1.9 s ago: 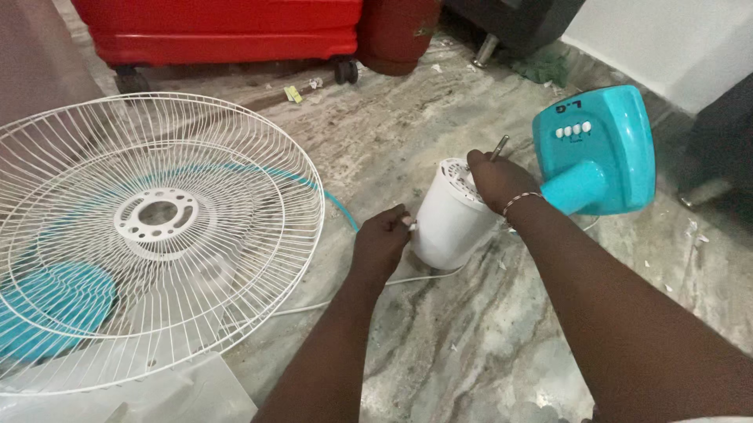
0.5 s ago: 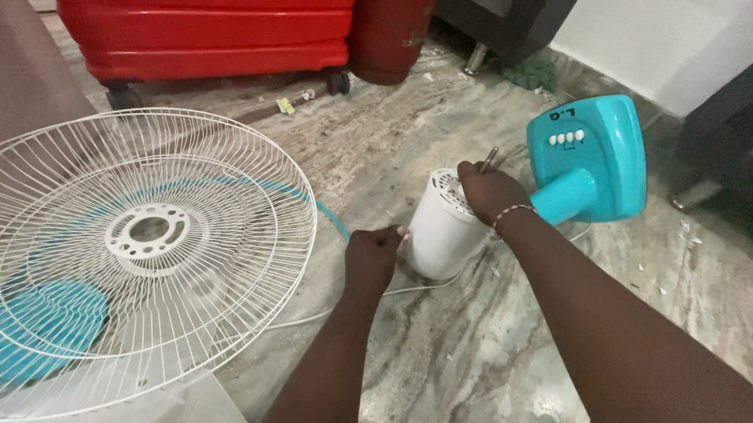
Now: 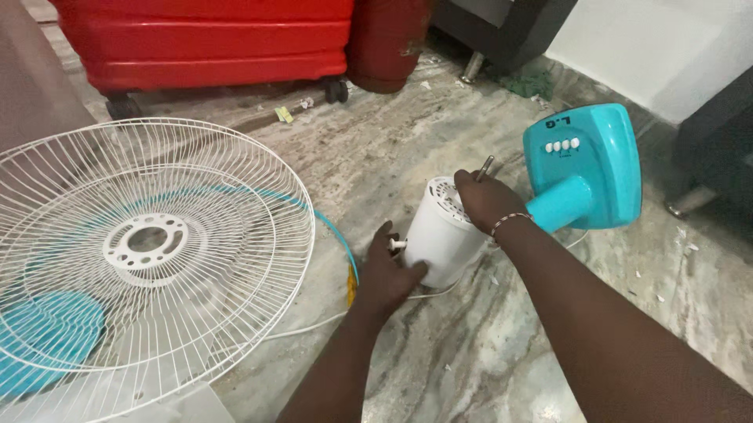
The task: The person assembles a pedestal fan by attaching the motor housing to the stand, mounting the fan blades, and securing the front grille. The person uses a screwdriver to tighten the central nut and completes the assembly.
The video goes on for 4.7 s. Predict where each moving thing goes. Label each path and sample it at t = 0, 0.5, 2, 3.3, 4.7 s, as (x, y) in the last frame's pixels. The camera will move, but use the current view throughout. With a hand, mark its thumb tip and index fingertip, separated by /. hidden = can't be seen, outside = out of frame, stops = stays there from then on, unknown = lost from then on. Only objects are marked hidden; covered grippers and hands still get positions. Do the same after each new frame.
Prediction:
teal fan stand with white motor housing: (533, 216) (535, 221) (590, 164) (546, 172) (590, 221)
left hand: (427, 266)/(388, 222) (453, 284)/(407, 221) (610, 96)/outside outside outside
right hand: (464, 184)/(469, 194) (457, 178)/(471, 196) (749, 38)/(662, 70) outside outside/(630, 8)

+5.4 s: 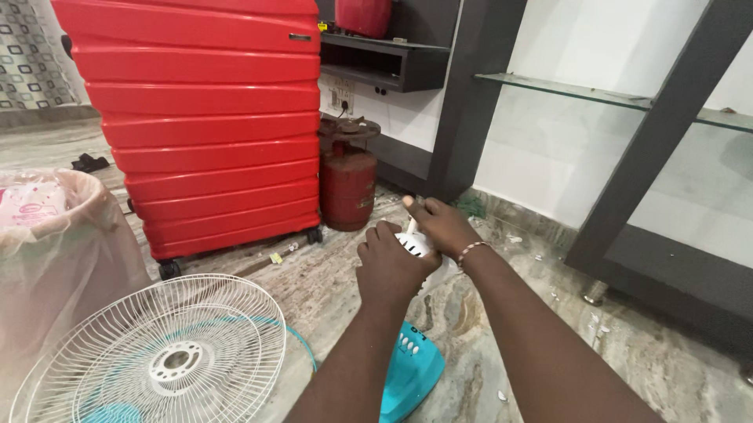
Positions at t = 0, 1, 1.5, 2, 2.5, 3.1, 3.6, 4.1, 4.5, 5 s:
right hand: (402, 207)/(417, 224) (411, 216)/(426, 224) (410, 216)/(426, 225) (415, 219)/(415, 221) (419, 215)/(415, 215) (406, 216)/(419, 222) (414, 219)/(415, 214) (414, 223)/(409, 214) (395, 223)/(420, 226) (417, 224)/(410, 213)

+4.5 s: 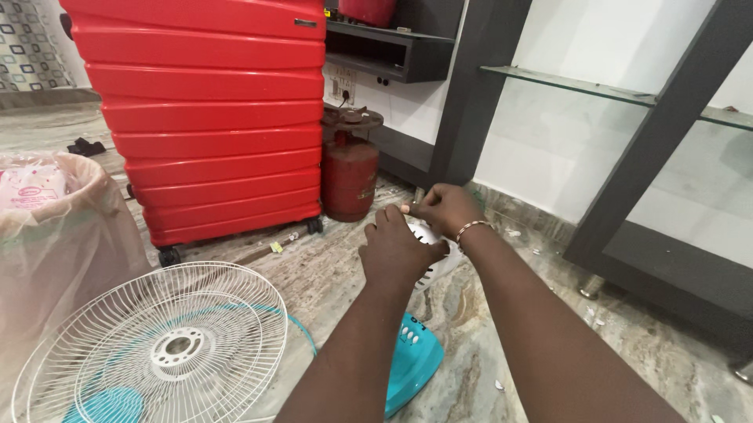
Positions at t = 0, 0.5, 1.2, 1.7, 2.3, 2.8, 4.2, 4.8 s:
teal fan stand with white motor housing: (406, 317) (406, 315) (402, 314) (396, 305) (404, 311) (402, 316) (414, 317) (408, 311)
left hand: (444, 253)/(397, 215) (445, 251)/(407, 224) (450, 253)/(413, 221) (435, 230)/(415, 228) (432, 224)/(421, 222) (426, 225)/(415, 231) (458, 234)/(432, 228) (439, 224)/(431, 228)
right hand: (402, 211)/(427, 214) (424, 212)/(417, 201) (413, 197)/(422, 212) (411, 211)/(430, 223) (419, 207)/(418, 212) (423, 217)/(424, 216) (432, 212)/(441, 229) (435, 213)/(432, 218)

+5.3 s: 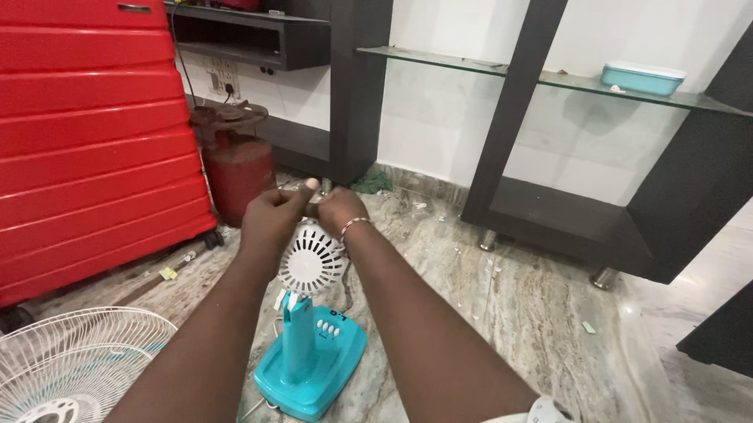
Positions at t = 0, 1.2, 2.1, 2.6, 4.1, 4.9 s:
left hand: (309, 188)/(305, 207) (311, 202)/(314, 198) (317, 193)/(308, 194) (308, 192)/(315, 205) (296, 206)/(297, 205) (295, 206)/(296, 208)
right hand: (300, 208)/(318, 212) (319, 203)/(308, 211) (324, 185)/(304, 198) (316, 198)/(302, 207) (296, 196)/(324, 215) (300, 200)/(324, 206)

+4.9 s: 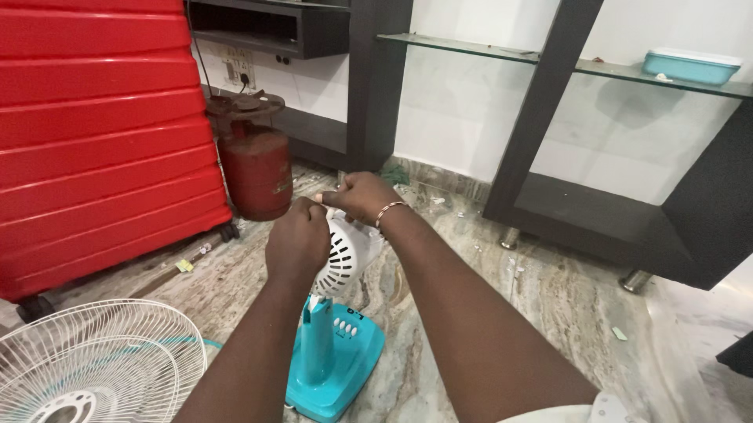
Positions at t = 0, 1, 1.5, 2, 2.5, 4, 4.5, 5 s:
left hand: (315, 207)/(315, 209) (313, 208)/(318, 212) (321, 214)/(329, 215) (322, 216)/(329, 215) (313, 216)/(325, 219) (323, 211)/(323, 217) (332, 194)/(334, 196) (314, 197)/(320, 205)
right hand: (319, 200)/(343, 206) (328, 206)/(318, 196) (337, 199)/(326, 196) (341, 207)/(330, 199) (319, 198)/(343, 211) (327, 210)/(329, 206) (330, 201)/(335, 199) (334, 203)/(333, 206)

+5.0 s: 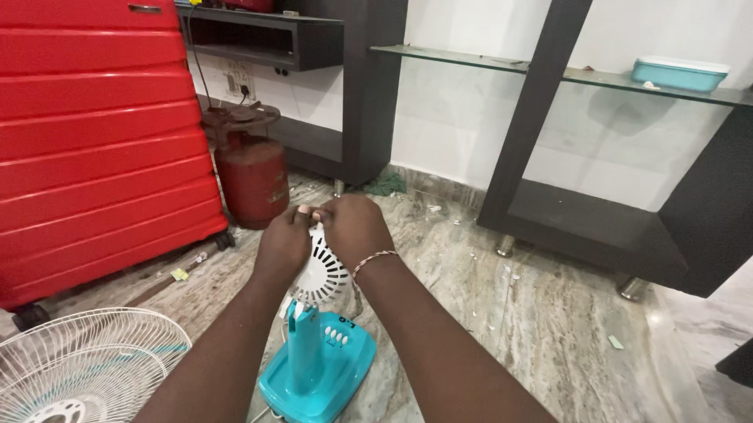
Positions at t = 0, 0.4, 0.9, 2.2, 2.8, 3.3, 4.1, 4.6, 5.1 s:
left hand: (303, 207)/(310, 214) (309, 206)/(310, 217) (322, 205)/(313, 208) (308, 207)/(306, 199) (312, 201)/(305, 195) (311, 200)/(308, 196) (309, 199)/(308, 200) (306, 197)/(305, 204) (296, 196)/(288, 196)
right hand: (321, 213)/(321, 215) (324, 217)/(325, 222) (329, 215)/(344, 183) (317, 214)/(334, 196) (318, 209)/(331, 198) (319, 205)/(323, 199) (320, 202)/(325, 197) (320, 207)/(324, 193) (309, 213)/(312, 205)

